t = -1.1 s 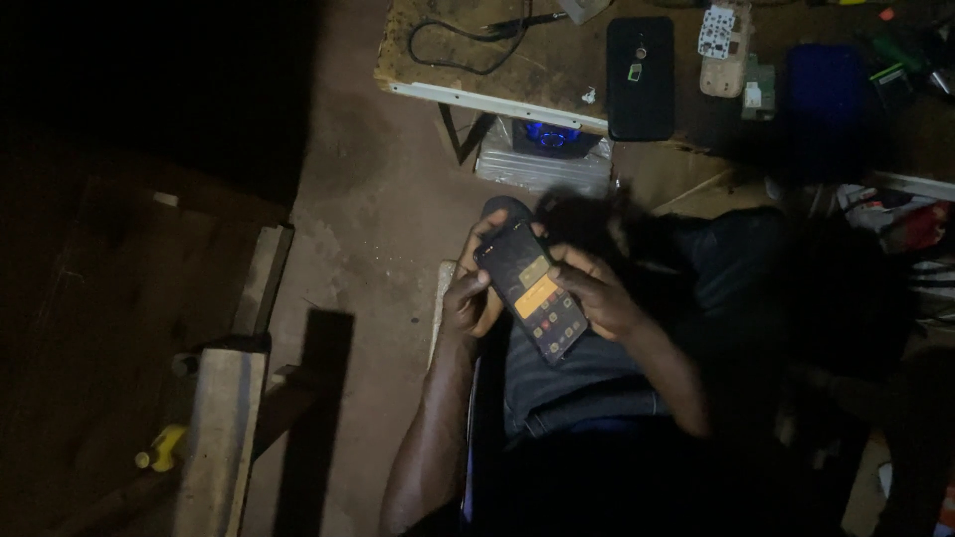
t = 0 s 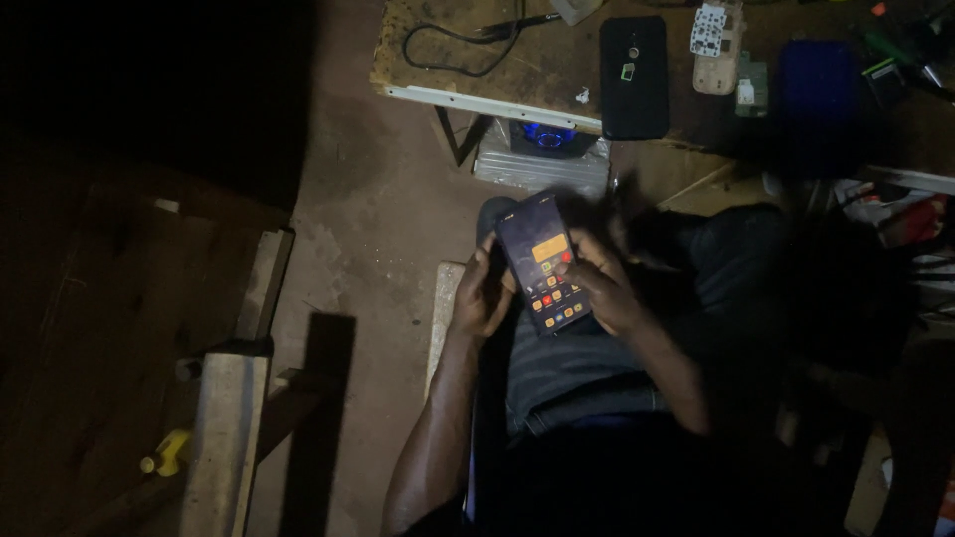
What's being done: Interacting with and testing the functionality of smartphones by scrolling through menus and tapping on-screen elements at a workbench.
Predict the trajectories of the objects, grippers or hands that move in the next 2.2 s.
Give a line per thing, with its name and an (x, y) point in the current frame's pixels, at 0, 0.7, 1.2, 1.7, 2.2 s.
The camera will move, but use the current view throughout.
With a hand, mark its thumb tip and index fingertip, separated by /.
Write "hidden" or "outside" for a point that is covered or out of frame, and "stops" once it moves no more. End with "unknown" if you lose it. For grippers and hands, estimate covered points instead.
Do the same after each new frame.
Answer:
smartphone with lit screen: (543, 264) (791, 162) (818, 110) (807, 97) (795, 142)
dark blue phone case: (815, 92) (815, 92) (815, 92) (808, 101) (810, 146)
left hand: (482, 250)/(508, 223) (570, 272)/(578, 254) (570, 278)/(576, 265) (577, 282)/(580, 264) (589, 289)/(594, 269)
right hand: (556, 269)/(547, 243) (838, 195)/(866, 177) (820, 111)/(827, 118) (775, 154)/(833, 118) (744, 189)/(812, 108)

